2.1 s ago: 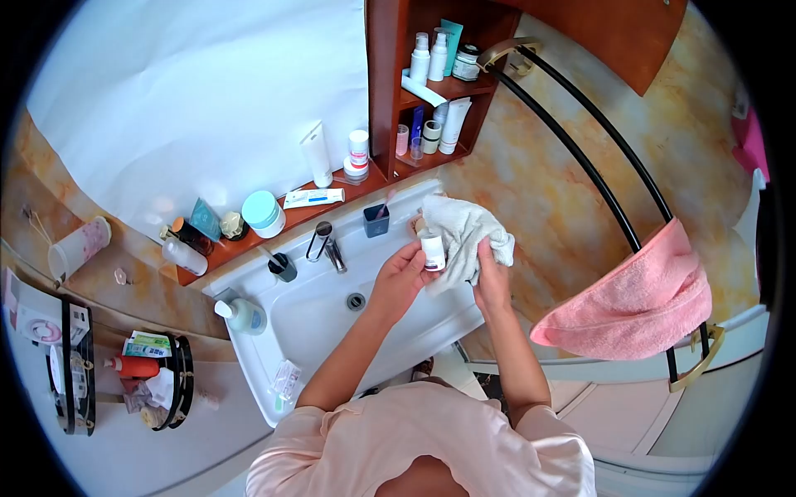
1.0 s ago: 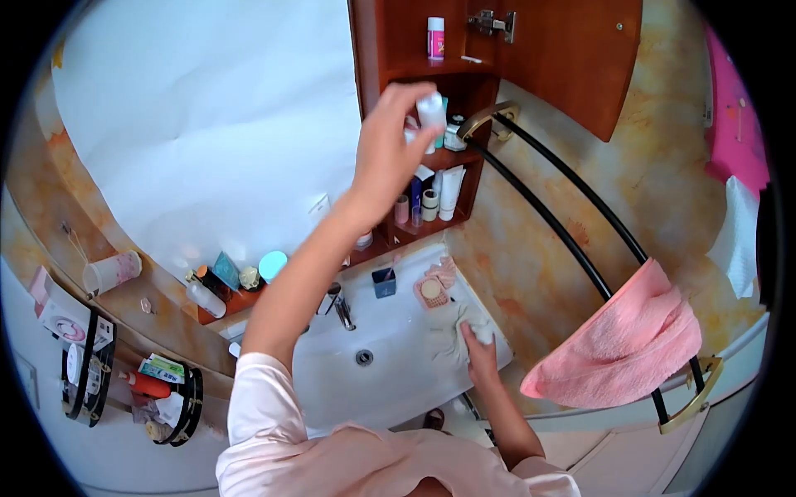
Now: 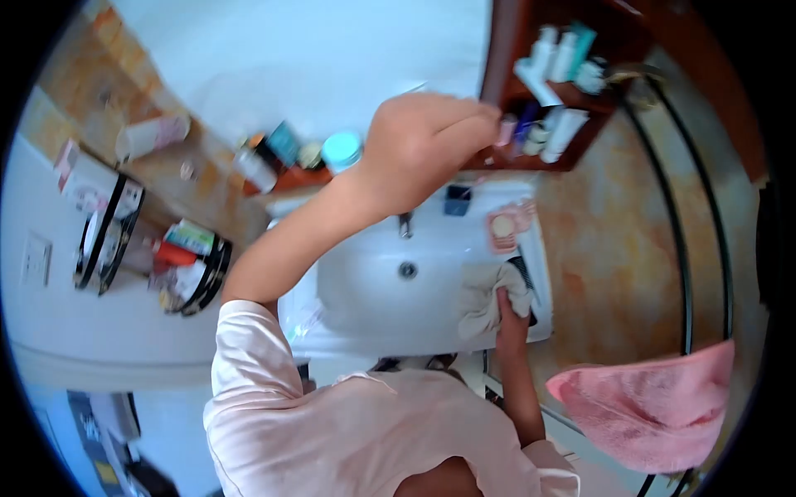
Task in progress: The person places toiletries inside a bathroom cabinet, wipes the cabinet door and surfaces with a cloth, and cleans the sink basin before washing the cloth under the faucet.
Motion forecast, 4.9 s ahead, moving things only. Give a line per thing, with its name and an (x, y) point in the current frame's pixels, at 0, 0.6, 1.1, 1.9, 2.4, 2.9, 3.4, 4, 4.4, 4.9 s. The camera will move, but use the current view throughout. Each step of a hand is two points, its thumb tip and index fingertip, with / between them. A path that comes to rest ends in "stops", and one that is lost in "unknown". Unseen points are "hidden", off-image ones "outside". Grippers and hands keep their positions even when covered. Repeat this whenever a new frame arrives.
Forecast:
white cleaning cloth: (490, 298) (388, 292) (386, 294) (382, 290) (384, 267) (500, 285) (532, 277) (546, 287) (553, 279) (557, 272)
clear plastic packet with label: (302, 322) (309, 307) (309, 302) (316, 318) (360, 285) (471, 192) (570, 217) (573, 233) (592, 222) (594, 213)
mint green applicator: (294, 333) (295, 327) (295, 324) (316, 303) (355, 266) (489, 145) (579, 172) hidden hidden outside
left hand: (480, 134)/(479, 126) (307, 319)/(292, 299) (302, 305)/(298, 304) (304, 320)/(301, 316) (348, 287)/(356, 278) (457, 199)/(465, 172) (533, 211)/(543, 187) unknown
right hand: (499, 290)/(507, 282) (391, 283)/(399, 271) (389, 284)/(396, 272) (381, 279)/(388, 271) (368, 269)/(373, 253) (500, 272)/(501, 243) (558, 267)/(547, 230) (564, 275)/(557, 245) (576, 267)/(566, 233) (582, 258)/(568, 225)

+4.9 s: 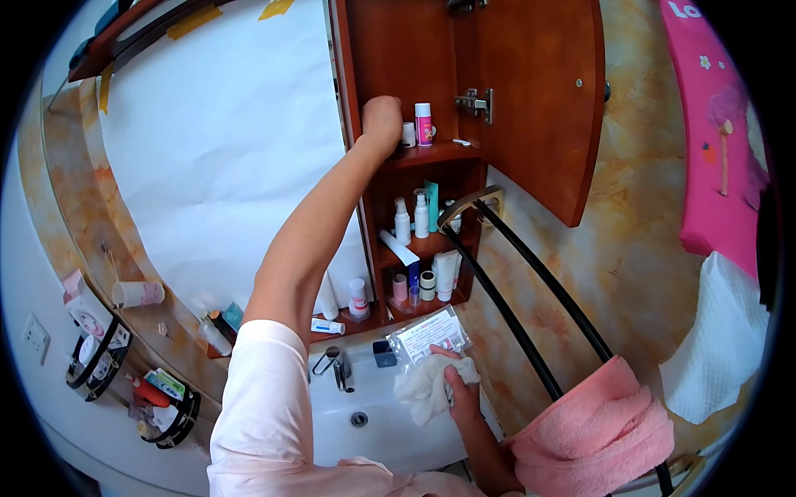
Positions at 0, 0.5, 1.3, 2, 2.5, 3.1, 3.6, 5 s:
white cleaning cloth: (432, 385) (434, 374) (448, 371) (447, 374) (433, 374) (430, 382) (432, 382) (341, 422)
clear plastic packet with label: (429, 337) (432, 325) (423, 72) (414, 93) (417, 102) (409, 92) (410, 101) hidden
mint green applicator: (398, 121) (382, 144) stops
left hand: (392, 111)/(396, 114) (435, 314)/(449, 285) (407, 55)/(408, 44) (390, 82)/(392, 81) (401, 85)/(407, 77) (395, 66)/(398, 66) (395, 71)/(398, 65) (262, 406)/(241, 397)
right hand: (446, 369)/(436, 350) (433, 370)/(435, 338) (449, 368)/(452, 342) (447, 368)/(449, 343) (436, 369)/(437, 345) (433, 375)/(434, 353) (435, 374)/(435, 353) (340, 406)/(343, 398)

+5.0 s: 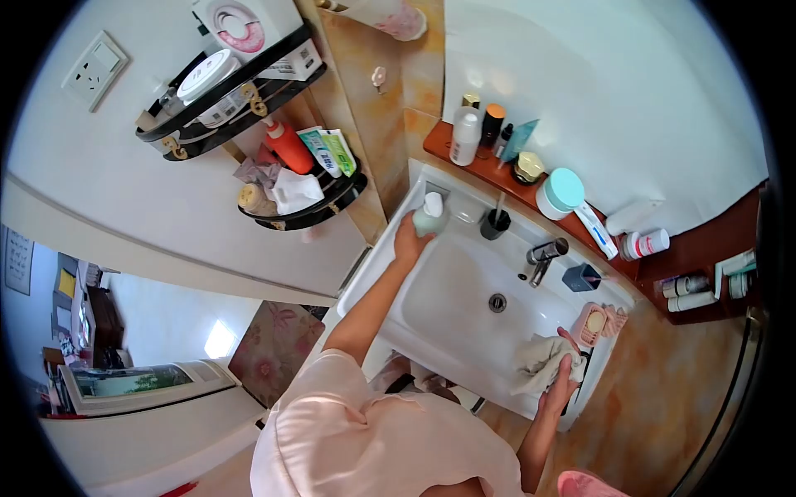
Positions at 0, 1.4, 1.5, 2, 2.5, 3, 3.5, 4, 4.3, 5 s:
white cleaning cloth: (545, 363) (525, 350) (526, 355) (542, 367) (569, 379) (581, 401) (582, 399) (572, 393) (563, 379) (553, 380)
left hand: (433, 236)/(415, 209) (566, 240)/(577, 207) (571, 223)/(586, 180) (572, 212)/(587, 177) unknown
right hand: (566, 354)/(564, 336) (537, 339)/(547, 334) (538, 344)/(548, 339) (552, 354)/(562, 346) (579, 374)/(586, 363) (593, 394)/(599, 386) (593, 392)/(597, 384) (583, 382)/(591, 373) (571, 368)/(579, 358) (562, 369)/(570, 362)

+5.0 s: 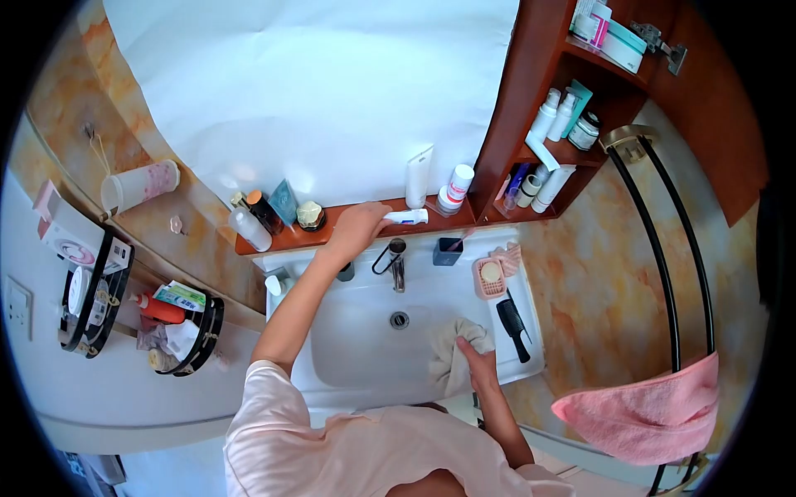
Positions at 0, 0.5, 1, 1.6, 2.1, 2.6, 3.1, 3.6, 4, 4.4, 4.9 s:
white cleaning cloth: (458, 353) (465, 356) (464, 357) (464, 358) (452, 356) (467, 349) (446, 292) outside hidden hidden hidden
toothpaste tube: (403, 217) (422, 213) (390, 194) stops
left hand: (387, 222)/(389, 210) (408, 215)/(414, 200) (385, 190)/(384, 172) (378, 195)/(373, 182) (352, 214)/(350, 214) (413, 278)/(410, 260) (445, 300)/(448, 286) (385, 307)/(407, 272) (362, 324)/(366, 310) (387, 311)/(391, 299) (380, 315)/(386, 306)
right hand: (456, 340)/(463, 328) (460, 338)/(465, 324) (462, 342)/(469, 330) (464, 344)/(469, 331) (451, 343)/(455, 328) (464, 335)/(466, 329) (450, 324)/(486, 283) (591, 20)/outside unknown

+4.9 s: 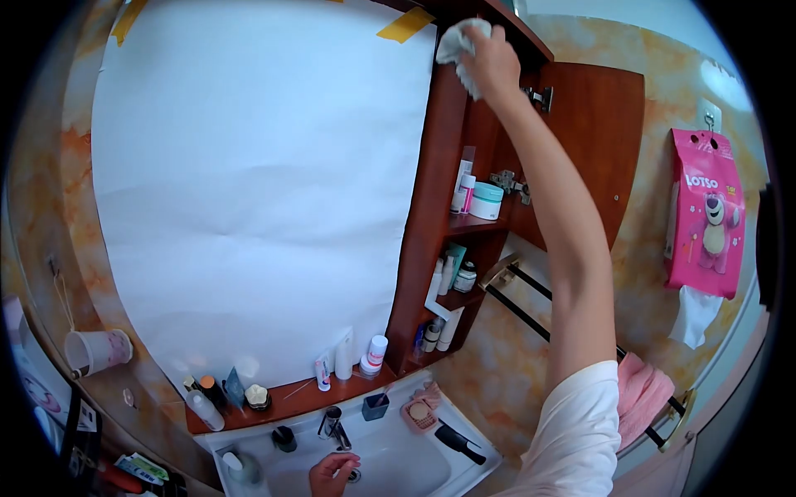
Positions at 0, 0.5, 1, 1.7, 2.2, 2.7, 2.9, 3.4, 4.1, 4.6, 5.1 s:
white cleaning cloth: (464, 50) (442, 187) (440, 178) (421, 284) (487, 262) (602, 262) (588, 263) (490, 243) (468, 226) (474, 160) (487, 68)
wooden cabinet door: (591, 149) (591, 149) (591, 149) (591, 149) (591, 149) (579, 171) (574, 165) (518, 138) (500, 147) stops
left hand: (351, 464)/(353, 456) (353, 474)/(354, 466) (360, 418)/(362, 412) (410, 312)/(404, 283) (427, 282)/(415, 244) (427, 273)/(427, 234) (453, 269)/(453, 233) (483, 244)/(483, 231) (469, 166)/(446, 133) (464, 178)/(458, 148) unknown
right hand: (464, 53)/(465, 34) (447, 201)/(439, 175) (447, 191)/(443, 165) (429, 294)/(418, 280) (490, 275)/(499, 246) (602, 257)/(613, 241) (588, 261)/(604, 240) (491, 249)/(508, 218) (466, 225)/(477, 198) (479, 159)/(485, 139) (493, 74)/(494, 48)

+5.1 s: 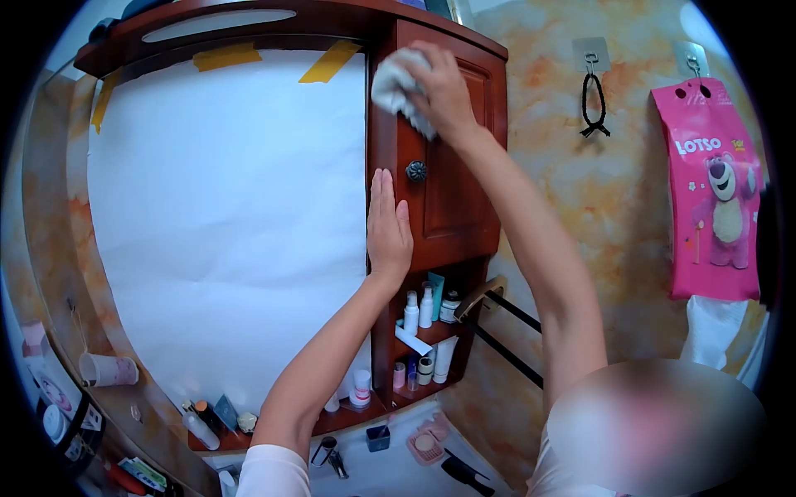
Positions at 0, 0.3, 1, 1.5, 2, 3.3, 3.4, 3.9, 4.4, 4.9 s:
white cleaning cloth: (400, 84) (382, 69) (415, 64) (483, 131) (430, 232) (469, 237) (460, 243) (437, 258) (405, 255) (379, 253)
right hand: (413, 89)/(399, 61) (378, 77)/(375, 42) (417, 74)/(419, 42) (484, 134)/(501, 112) (424, 248)/(437, 213) (473, 238)/(490, 223) (461, 246)/(480, 229) (442, 268)/(454, 238) (414, 264)/(417, 232) (398, 251)/(377, 223)

